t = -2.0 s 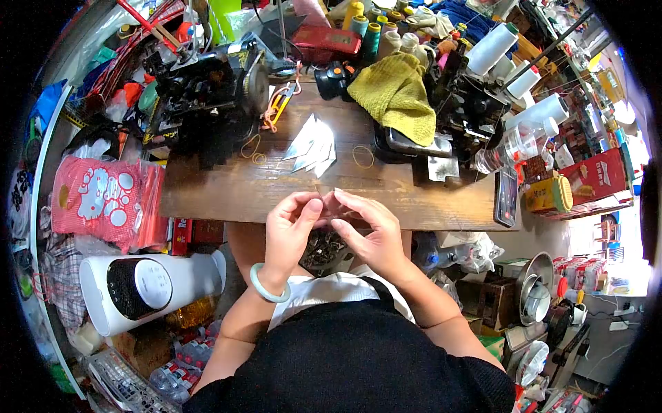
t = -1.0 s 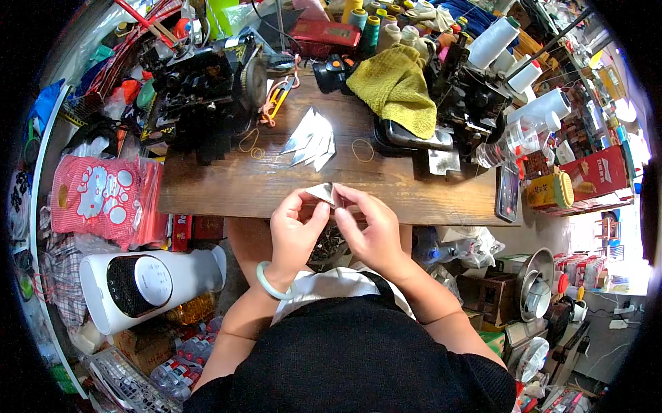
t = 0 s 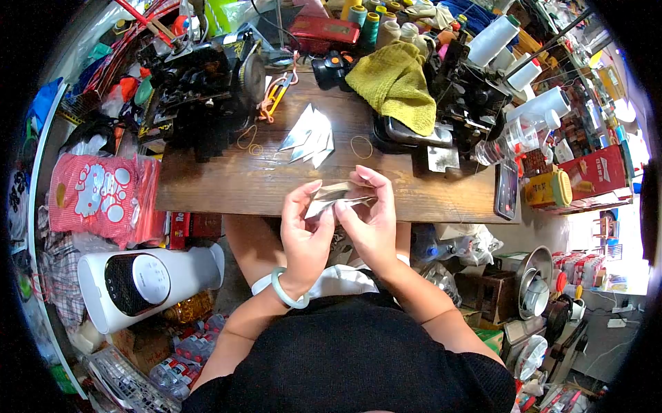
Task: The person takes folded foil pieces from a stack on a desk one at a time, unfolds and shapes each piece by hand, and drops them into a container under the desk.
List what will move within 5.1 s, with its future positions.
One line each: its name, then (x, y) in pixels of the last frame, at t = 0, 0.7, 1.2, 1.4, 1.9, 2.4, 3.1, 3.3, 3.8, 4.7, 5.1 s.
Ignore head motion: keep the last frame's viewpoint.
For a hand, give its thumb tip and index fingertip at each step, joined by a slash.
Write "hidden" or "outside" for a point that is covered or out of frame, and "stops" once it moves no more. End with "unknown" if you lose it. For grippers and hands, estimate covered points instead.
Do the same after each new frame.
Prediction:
folded silver foil piece: (337, 197) (340, 195) (339, 189) (338, 186) (334, 193) (323, 252) hidden hidden hidden hidden hidden
folded silver foil piece: hidden hidden hidden hidden hidden (295, 131) (295, 126) (310, 145) (334, 171) (321, 195) (348, 184)
left hand: (330, 210)/(313, 183) (324, 210)/(316, 186) (316, 203)/(310, 189) (317, 201)/(310, 188) (310, 197)/(306, 185) (284, 164)/(276, 147) (300, 143)/(285, 129) (304, 162)/(297, 150) (329, 187)/(336, 170) (334, 198)/(333, 183) (322, 191)/(314, 170)
right hand: (334, 208)/(359, 169) (360, 198)/(369, 178) (362, 194)/(365, 182) (362, 192)/(362, 186) (357, 194)/(357, 186) (342, 243)/(340, 236) (320, 249)/(321, 246) (333, 221)/(329, 201) (335, 202)/(342, 176) (342, 203)/(341, 188) (362, 188)/(369, 171)

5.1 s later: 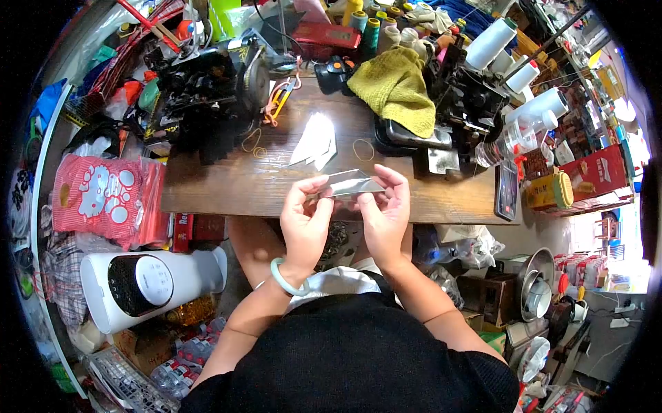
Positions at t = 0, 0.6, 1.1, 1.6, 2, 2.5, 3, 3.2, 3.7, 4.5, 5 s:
folded silver foil piece: (351, 185) (342, 182) (337, 182) (343, 182) (341, 191) (338, 260) hidden hidden hidden hidden hidden
folded silver foil piece: hidden hidden hidden hidden hidden (305, 139) (295, 132) (291, 146) (318, 177) (306, 199) (339, 202)
left hand: (325, 192)/(317, 172) (335, 193)/(322, 172) (315, 190)/(307, 183) (320, 187)/(322, 177) (318, 194)/(317, 180) (308, 146)/(284, 135) (291, 149)/(277, 149) (288, 157)/(290, 148) (296, 190)/(318, 175) (318, 201)/(312, 183) (331, 208)/(321, 191)
right hand: (364, 190)/(371, 173) (358, 186)/(362, 173) (359, 190)/(360, 179) (366, 183)/(365, 178) (362, 196)/(366, 184) (350, 246)/(349, 240) (329, 231)/(331, 222) (330, 241)/(331, 230) (323, 206)/(331, 174) (335, 215)/(325, 195) (350, 207)/(354, 182)

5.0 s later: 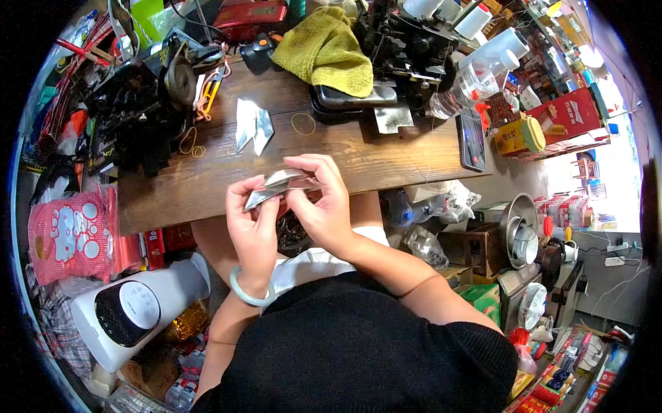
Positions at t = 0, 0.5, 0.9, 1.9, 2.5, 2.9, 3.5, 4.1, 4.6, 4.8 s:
folded silver foil piece: (279, 186) (281, 176) (282, 171) (290, 215) hidden hidden hidden hidden hidden hidden
folded silver foil piece: (245, 124) (245, 124) (245, 124) (245, 124) (242, 118) (240, 128) (235, 163) (250, 166) stops
left hand: (273, 195)/(259, 179) (255, 190)/(243, 178) (260, 189)/(255, 184) outside outside (280, 218)/(276, 199) (238, 170)/(239, 152) (248, 180)/(247, 158) (247, 182)/(248, 160) (250, 183)/(252, 163)
right hand: (292, 189)/(291, 161) (300, 181)/(305, 164) (302, 173)/(301, 162) (290, 208)/(287, 200) (221, 142)/(237, 126) (250, 140)/(250, 135) (253, 186)/(251, 171) (260, 190)/(257, 178) stops

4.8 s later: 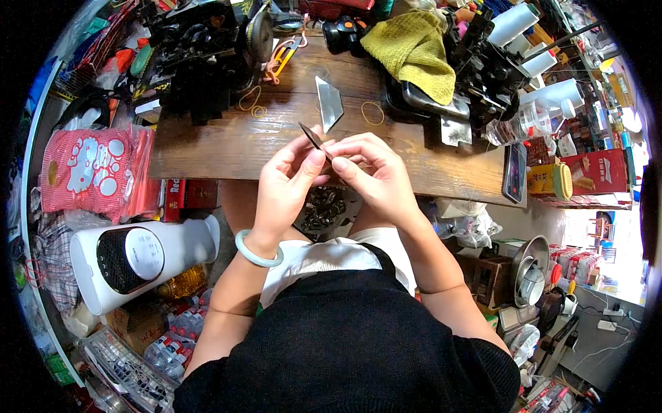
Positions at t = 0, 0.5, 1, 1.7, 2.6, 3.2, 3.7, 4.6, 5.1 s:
folded silver foil piece: (314, 140) (313, 153) (331, 143) (345, 139) (342, 137) (330, 218) hidden hidden hidden
folded silver foil piece: (330, 102) (330, 102) (330, 102) (330, 102) (330, 102) (332, 101) (327, 90) (335, 130) (329, 129)
left hand: (322, 154)/(324, 136) (323, 154)/(313, 134) (327, 152)/(306, 122) (322, 152)/(308, 128) (322, 146)/(320, 134) (344, 108)/(330, 76) (317, 104)/(315, 83) (344, 144)/(333, 119) (336, 144)/(329, 118)
right hand: (336, 164)/(333, 152) (344, 159)/(347, 152) (338, 155)/(360, 117) (367, 142)/(371, 129) (356, 143)/(355, 137) (340, 215)/(336, 207) (325, 196)/(325, 189) (349, 161)/(349, 147) (346, 159)/(341, 143)

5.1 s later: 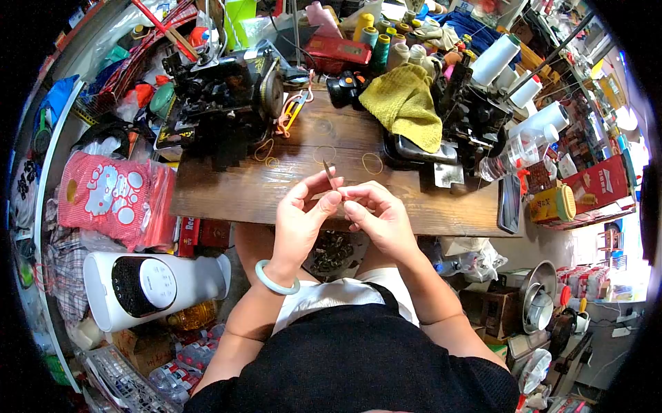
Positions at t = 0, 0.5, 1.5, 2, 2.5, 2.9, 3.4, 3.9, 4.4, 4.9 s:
folded silver foil piece: (332, 181) (340, 195) (331, 190) (346, 186) (349, 180) (348, 178) (344, 180) (359, 258) (354, 244) hidden
left hand: (337, 194)/(332, 171) (337, 196)/(333, 174) (338, 205)/(328, 177) (331, 197)/(319, 174) (325, 191)/(319, 177) (331, 191)/(326, 180) (321, 193)/(321, 181) (258, 244)/(268, 227) (236, 289)/(249, 287) (263, 326)/(275, 325)
right hand: (347, 207)/(343, 193) (352, 202)/(343, 198) (355, 204)/(356, 193) (365, 189)/(371, 173) (368, 185)/(370, 171) (370, 183)/(369, 175) (364, 190)/(365, 178) (381, 249)/(380, 242) (365, 236)/(369, 232) (347, 241)/(350, 237)

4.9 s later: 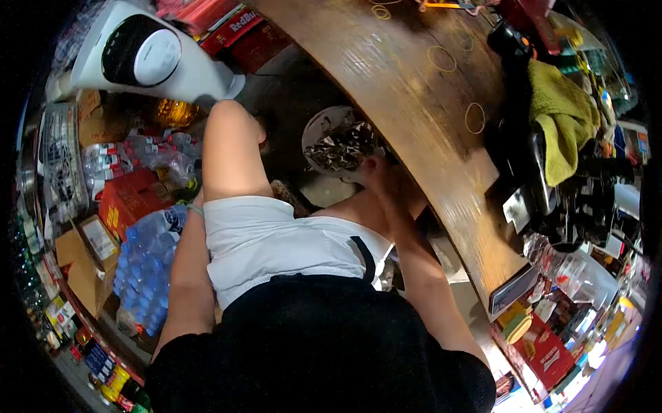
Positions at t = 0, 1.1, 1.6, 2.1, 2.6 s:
left hand: (217, 165)/(228, 172) (300, 140)/(306, 129) (302, 136)/(302, 125) (275, 114)/(277, 119) (300, 143)/(299, 148)
right hand: (363, 158)/(368, 157) (350, 126)/(359, 124) (333, 129)/(341, 129) (356, 131)/(364, 131) (379, 185)/(396, 179)

